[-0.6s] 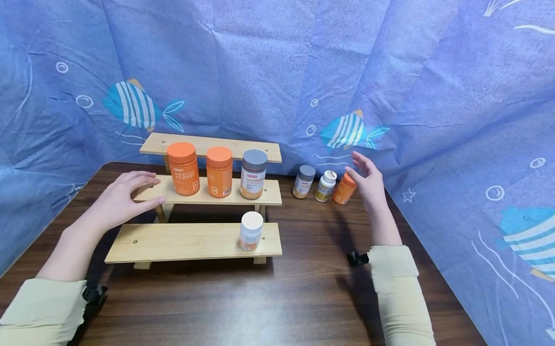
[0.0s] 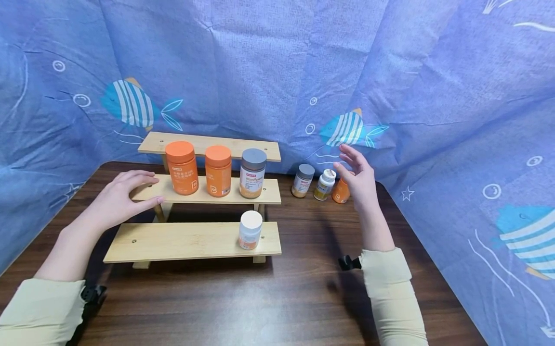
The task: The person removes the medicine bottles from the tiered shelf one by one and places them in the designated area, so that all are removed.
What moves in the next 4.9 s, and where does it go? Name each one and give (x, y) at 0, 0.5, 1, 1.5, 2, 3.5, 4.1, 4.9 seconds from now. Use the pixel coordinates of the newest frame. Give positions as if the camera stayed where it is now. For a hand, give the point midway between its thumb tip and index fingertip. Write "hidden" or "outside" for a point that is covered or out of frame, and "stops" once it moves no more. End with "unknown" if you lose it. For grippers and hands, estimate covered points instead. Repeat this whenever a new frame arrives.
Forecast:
gray-capped medicine bottle: (252, 173) (252, 173) (252, 173) (252, 173) (252, 173) (252, 172) (260, 172) (278, 177)
right hand: (339, 153) (324, 153) (306, 157) (283, 163) (267, 168) (249, 158) (259, 158) (278, 163)

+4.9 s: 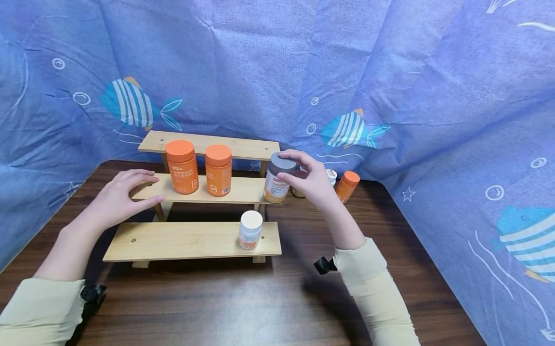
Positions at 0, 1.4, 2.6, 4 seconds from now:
gray-capped medicine bottle: (279, 178) (306, 193) (306, 201) (308, 202)
right hand: (279, 164) (308, 183) (306, 192) (310, 178)

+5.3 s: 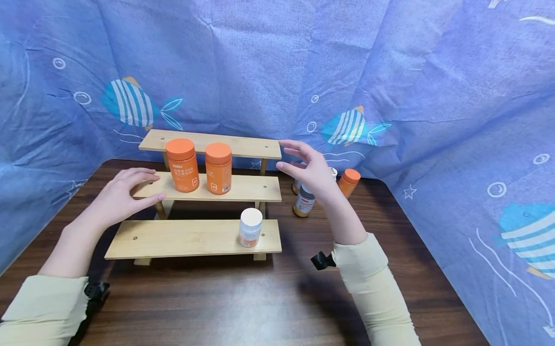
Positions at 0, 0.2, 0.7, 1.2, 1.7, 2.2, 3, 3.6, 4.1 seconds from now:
slim orange medicine bottle: (219, 168) (219, 168) (219, 168) (219, 168) (219, 168) (218, 169) (221, 170) (228, 170) (238, 168)
right hand: (279, 152) (270, 150) (246, 151) (223, 149) (212, 148) (209, 152) (211, 151) (220, 150) (232, 149)

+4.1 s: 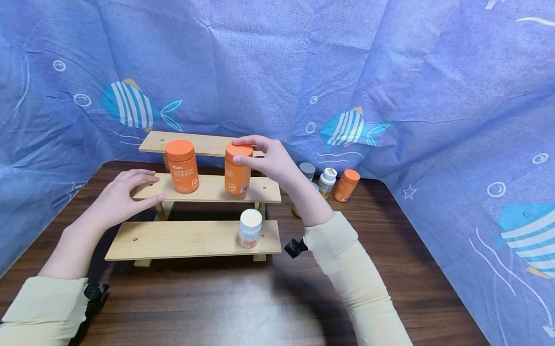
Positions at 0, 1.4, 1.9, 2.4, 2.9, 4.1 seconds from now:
slim orange medicine bottle: (238, 169) (287, 171) (310, 173) (329, 176) (342, 181) (334, 196)
right hand: (232, 150) (288, 151) (313, 156) (335, 160) (348, 166) (337, 185)

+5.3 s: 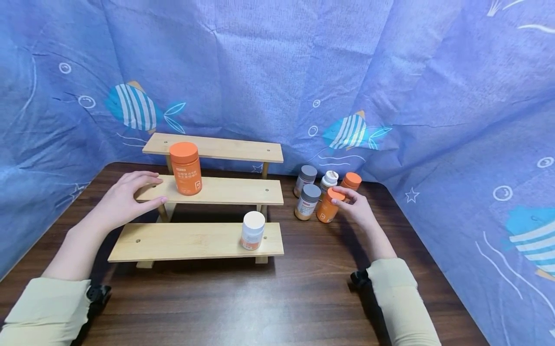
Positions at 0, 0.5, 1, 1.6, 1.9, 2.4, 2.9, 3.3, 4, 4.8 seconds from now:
right hand: (335, 193) (336, 188) (336, 182) (328, 168) (320, 159) (298, 146) (272, 137) (244, 133) (202, 131) (182, 152)

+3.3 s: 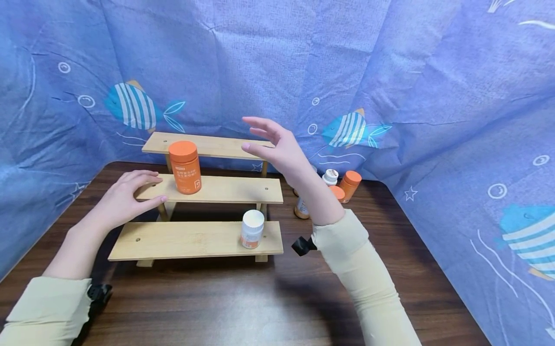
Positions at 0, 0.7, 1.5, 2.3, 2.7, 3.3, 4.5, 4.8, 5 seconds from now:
large orange medicine bottle: (186, 167) (186, 167) (186, 168) (189, 168) (189, 169) (198, 165) (240, 155) (252, 153) (261, 153)
right hand: (243, 131) (201, 129) (182, 151) (186, 154) (184, 158) (192, 155) (240, 137) (254, 135) (264, 134)

